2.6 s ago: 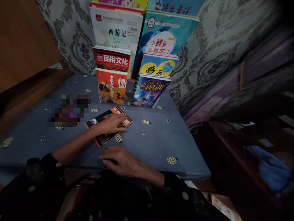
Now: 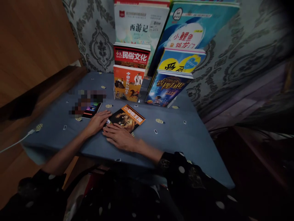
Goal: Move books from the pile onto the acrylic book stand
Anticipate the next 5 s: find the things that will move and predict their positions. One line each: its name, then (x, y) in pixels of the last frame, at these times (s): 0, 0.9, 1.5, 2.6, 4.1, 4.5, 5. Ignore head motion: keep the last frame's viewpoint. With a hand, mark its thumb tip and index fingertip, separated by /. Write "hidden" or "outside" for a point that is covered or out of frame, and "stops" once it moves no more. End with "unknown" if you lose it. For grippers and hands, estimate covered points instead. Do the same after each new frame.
orange and black animal book with lion cover: (123, 122) (131, 114) (131, 123) stops
left hand: (108, 118)/(112, 115) (126, 103)/(122, 107) (121, 132)/(126, 130) (113, 127)/(118, 122) (120, 113)/(123, 109) (122, 113)/(124, 109) (144, 131)/(151, 126)
right hand: (106, 139)/(100, 135) (119, 138)/(114, 132) (148, 118)/(143, 117) (126, 129)/(124, 121) (132, 124)/(134, 115) (150, 121)/(145, 114) (153, 118)/(147, 112)

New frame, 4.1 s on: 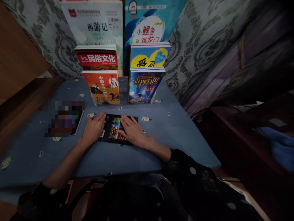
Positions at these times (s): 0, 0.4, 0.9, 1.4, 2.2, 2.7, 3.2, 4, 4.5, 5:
orange and black animal book with lion cover: (116, 128) (118, 129) (117, 129) (115, 128) (116, 129) (118, 144) (120, 144) (118, 145) (121, 163) (116, 147)
left hand: (103, 121)/(107, 115) (106, 121)/(108, 115) (132, 135)/(138, 127) (131, 155)/(138, 145) (102, 150)/(103, 137) (107, 144)/(106, 130) (108, 143)/(107, 128) (107, 143)/(106, 129) (102, 161)/(111, 150) (94, 152)/(104, 140)
right hand: (118, 130)/(119, 119) (135, 122)/(130, 116) (137, 120)/(131, 113) (131, 129)/(128, 120) (129, 132)/(129, 121) (136, 162)/(133, 154) (96, 140)/(97, 126) (127, 162)/(122, 140) (138, 174)/(125, 167) (132, 145)/(129, 128)

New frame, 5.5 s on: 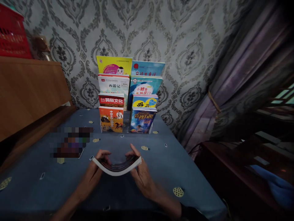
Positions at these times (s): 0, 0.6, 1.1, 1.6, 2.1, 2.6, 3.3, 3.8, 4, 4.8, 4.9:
orange and black animal book with lion cover: (117, 168) (119, 166) (120, 165) (105, 145) (106, 150) (112, 129) (111, 121) stops
left hand: (106, 161)/(110, 155) (109, 159)/(109, 151) (109, 159)/(109, 150) (103, 143)/(101, 137) (103, 144)/(102, 139) (103, 132)/(104, 122) (102, 119)/(102, 110) (103, 118)/(103, 110) (103, 119)/(104, 111) (102, 118)/(100, 107) (103, 119)/(100, 108)
right hand: (130, 164)/(130, 145) (129, 163)/(131, 146) (130, 162)/(131, 146) (119, 153)/(119, 138) (121, 154)/(119, 141) (120, 133)/(119, 129) (119, 121)/(118, 119) (121, 119)/(119, 119) (121, 120)/(120, 121) (123, 122)/(124, 120) (123, 123)/(124, 121)

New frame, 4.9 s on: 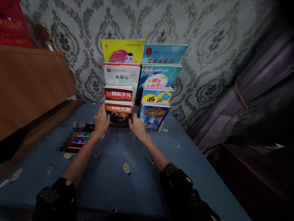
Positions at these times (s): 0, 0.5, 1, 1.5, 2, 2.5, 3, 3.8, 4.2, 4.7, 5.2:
red and black book with Great Wall cover: (79, 138) (79, 138) (80, 138) (85, 145) (115, 155) stops
left hand: (108, 114)/(106, 102) (107, 114)/(107, 103) (89, 124)/(88, 119) (86, 138)/(84, 131) (115, 146)/(110, 138) (113, 141)/(113, 136) (113, 142)/(114, 135) (111, 142)/(113, 135) (113, 142)/(114, 135) (115, 142)/(118, 135) (116, 143)/(124, 136)
right hand: (130, 119)/(131, 117) (130, 120)/(130, 119) (129, 121)/(130, 118) (127, 136)/(125, 134) (126, 153)/(123, 145) (125, 155)/(124, 145) (121, 153)/(121, 144) (122, 146)/(122, 138) (131, 141)/(126, 135) (131, 140)/(128, 132) (131, 139)/(129, 131)

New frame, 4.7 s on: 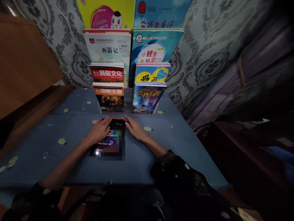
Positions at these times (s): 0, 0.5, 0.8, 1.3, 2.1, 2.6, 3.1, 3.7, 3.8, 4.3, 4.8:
left hand: (109, 126)/(112, 119) (110, 127)/(119, 120) (115, 126)/(122, 120) (119, 127)/(126, 120) (121, 127)/(127, 123) (120, 137)/(126, 132) (116, 164)/(127, 157) (108, 126)/(112, 124) (107, 123)/(111, 122) (102, 118)/(109, 117) (102, 118)/(109, 118)
right hand: (125, 123)/(122, 116) (125, 122)/(123, 115) (126, 121)/(124, 113) (127, 118)/(127, 111) (126, 119)/(126, 111) (126, 120)/(123, 115) (125, 121)/(122, 116) (124, 124)/(121, 118) (124, 125)/(121, 119) (105, 132)/(101, 128) (95, 166)/(87, 158)

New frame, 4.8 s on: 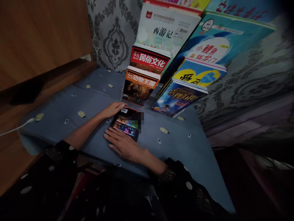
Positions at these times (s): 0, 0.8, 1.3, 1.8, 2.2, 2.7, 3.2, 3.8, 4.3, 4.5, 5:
red and black book with Great Wall cover: (125, 125) (125, 126) (125, 125) (125, 124) (126, 126) (125, 132) (117, 152) (136, 120) (133, 126) stops
left hand: (126, 104)/(129, 106) (126, 106)/(129, 107) (128, 114)/(131, 111) (137, 124)/(141, 115) (137, 145)/(146, 134) (130, 180)/(145, 162) (112, 167)/(128, 161) (151, 97)/(141, 96) (127, 119)/(129, 114) (126, 119)/(128, 114) (129, 117)/(131, 111)
right hand: (108, 146)/(102, 136) (133, 134)/(130, 122) (141, 116)/(137, 110) (145, 113)/(140, 107) (142, 116)/(138, 110) (134, 127)/(133, 117) (139, 152)/(134, 138) (147, 136)/(143, 138) (142, 139)/(141, 130) (139, 133)/(139, 123) (139, 131)/(139, 121)

